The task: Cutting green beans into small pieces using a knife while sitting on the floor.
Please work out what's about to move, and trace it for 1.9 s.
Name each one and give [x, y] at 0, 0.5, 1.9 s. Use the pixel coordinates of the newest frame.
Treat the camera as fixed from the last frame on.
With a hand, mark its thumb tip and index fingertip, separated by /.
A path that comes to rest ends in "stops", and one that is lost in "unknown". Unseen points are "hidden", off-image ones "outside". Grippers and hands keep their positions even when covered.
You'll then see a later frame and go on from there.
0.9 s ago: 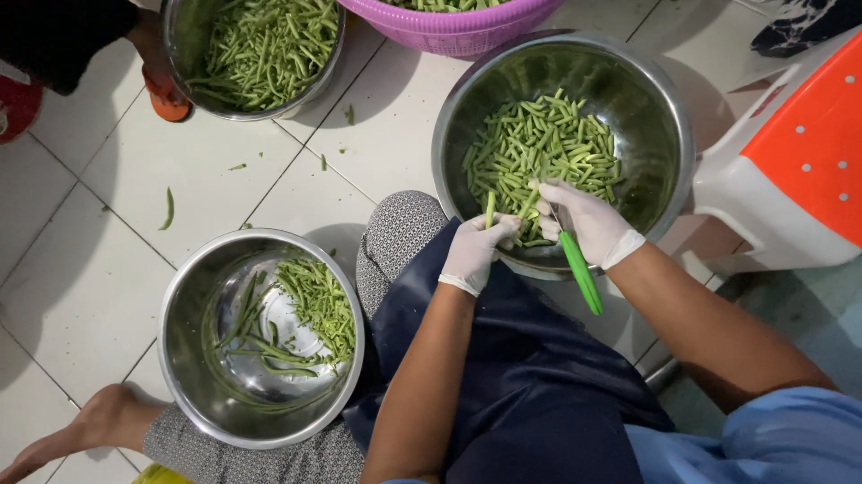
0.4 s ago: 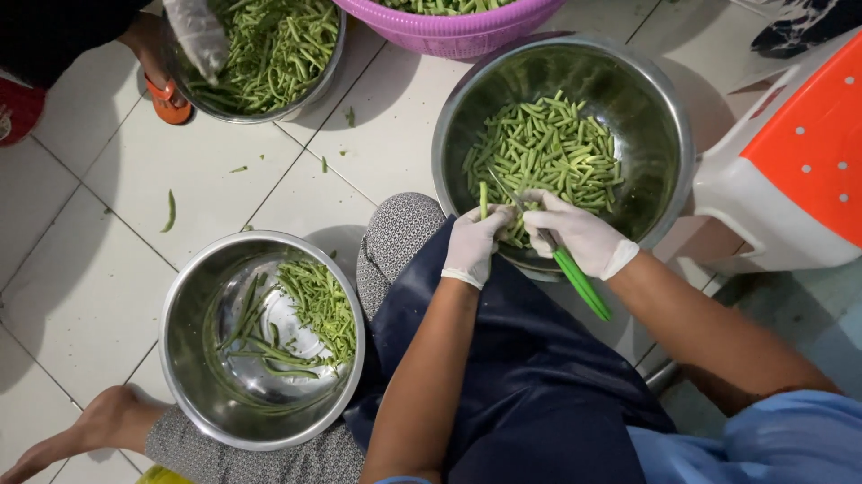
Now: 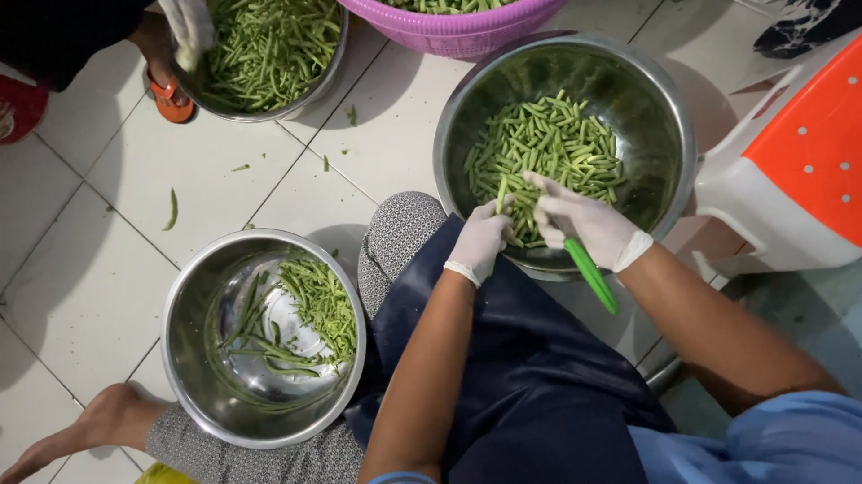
green bean: [501, 198] [523, 203] [530, 208]
left hand: [511, 225]/[513, 204] [504, 238]/[506, 232] [511, 240]/[510, 228]
right hand: [543, 201]/[527, 175] [551, 187]/[541, 165] [532, 212]/[528, 197]

